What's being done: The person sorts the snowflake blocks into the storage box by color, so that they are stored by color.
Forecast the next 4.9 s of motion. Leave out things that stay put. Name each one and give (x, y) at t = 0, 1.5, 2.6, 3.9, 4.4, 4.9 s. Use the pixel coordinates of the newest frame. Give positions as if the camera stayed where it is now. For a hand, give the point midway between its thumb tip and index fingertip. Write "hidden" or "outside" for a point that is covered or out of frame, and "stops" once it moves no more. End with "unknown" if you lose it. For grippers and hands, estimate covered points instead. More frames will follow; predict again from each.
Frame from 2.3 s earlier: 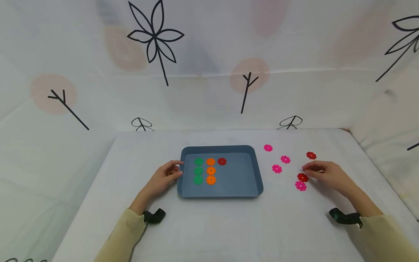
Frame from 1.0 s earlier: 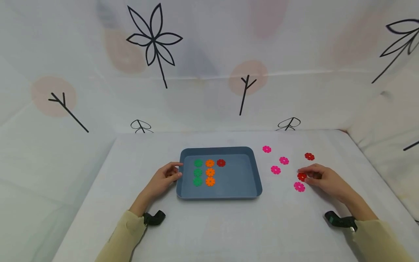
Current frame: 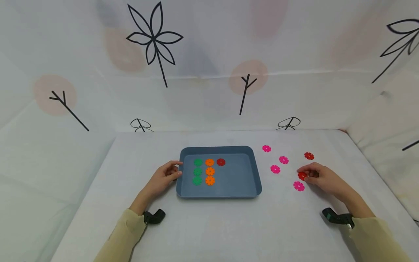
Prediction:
red snowflake block: (302, 175) (282, 159) (244, 158) (225, 163) (224, 166) (225, 169)
right hand: (307, 176) (291, 158) (251, 156) (234, 161) (233, 163) (233, 165)

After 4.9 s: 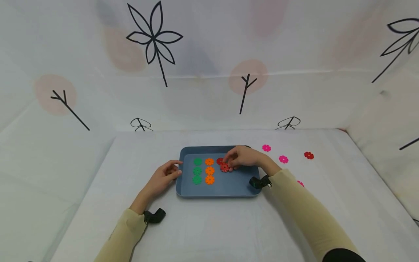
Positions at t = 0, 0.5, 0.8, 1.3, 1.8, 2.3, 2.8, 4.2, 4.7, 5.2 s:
right hand: (233, 165) (232, 165) (232, 166) (232, 165) (232, 165) (232, 155) (254, 144) (319, 152) stops

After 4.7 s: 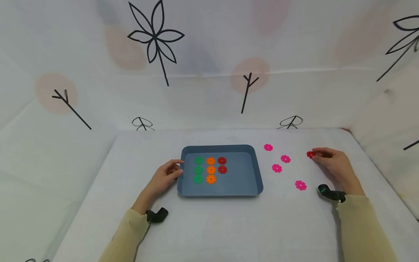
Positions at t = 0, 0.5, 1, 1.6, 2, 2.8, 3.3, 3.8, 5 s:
red snowflake block: (311, 154) (311, 154) (311, 155) (310, 155) (310, 156) (311, 156) (311, 158) (305, 154) (246, 155)
right hand: (321, 154) (319, 154) (319, 155) (318, 157) (316, 157) (316, 158) (319, 153) (315, 151) (256, 153)

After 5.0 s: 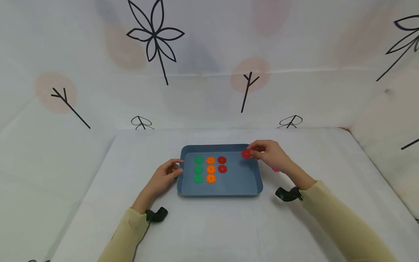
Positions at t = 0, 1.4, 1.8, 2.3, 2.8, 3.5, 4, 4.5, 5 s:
red snowflake block: (246, 154) (224, 180) stops
right hand: (255, 152) (233, 175) (244, 162) (273, 145) (279, 145) (280, 145) (276, 147) stops

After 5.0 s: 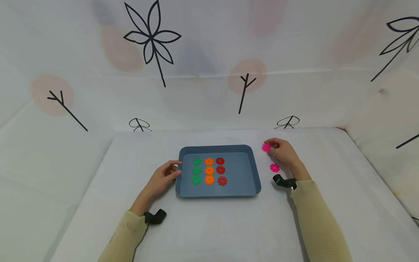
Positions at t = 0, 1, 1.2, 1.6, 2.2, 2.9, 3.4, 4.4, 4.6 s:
pink snowflake block: (266, 147) (267, 144) (263, 141) (245, 143) (227, 146) (227, 157) stops
right hand: (274, 147) (276, 140) (273, 138) (255, 140) (236, 146) (234, 155) stops

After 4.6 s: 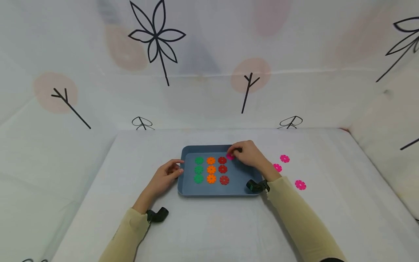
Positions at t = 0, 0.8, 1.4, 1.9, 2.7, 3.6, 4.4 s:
pink snowflake block: (285, 159) (285, 159) (285, 159) (285, 158) (280, 156) (258, 153) (238, 158)
right hand: (237, 152) (273, 144) (293, 156) (292, 158) (289, 153) (266, 152) (246, 156)

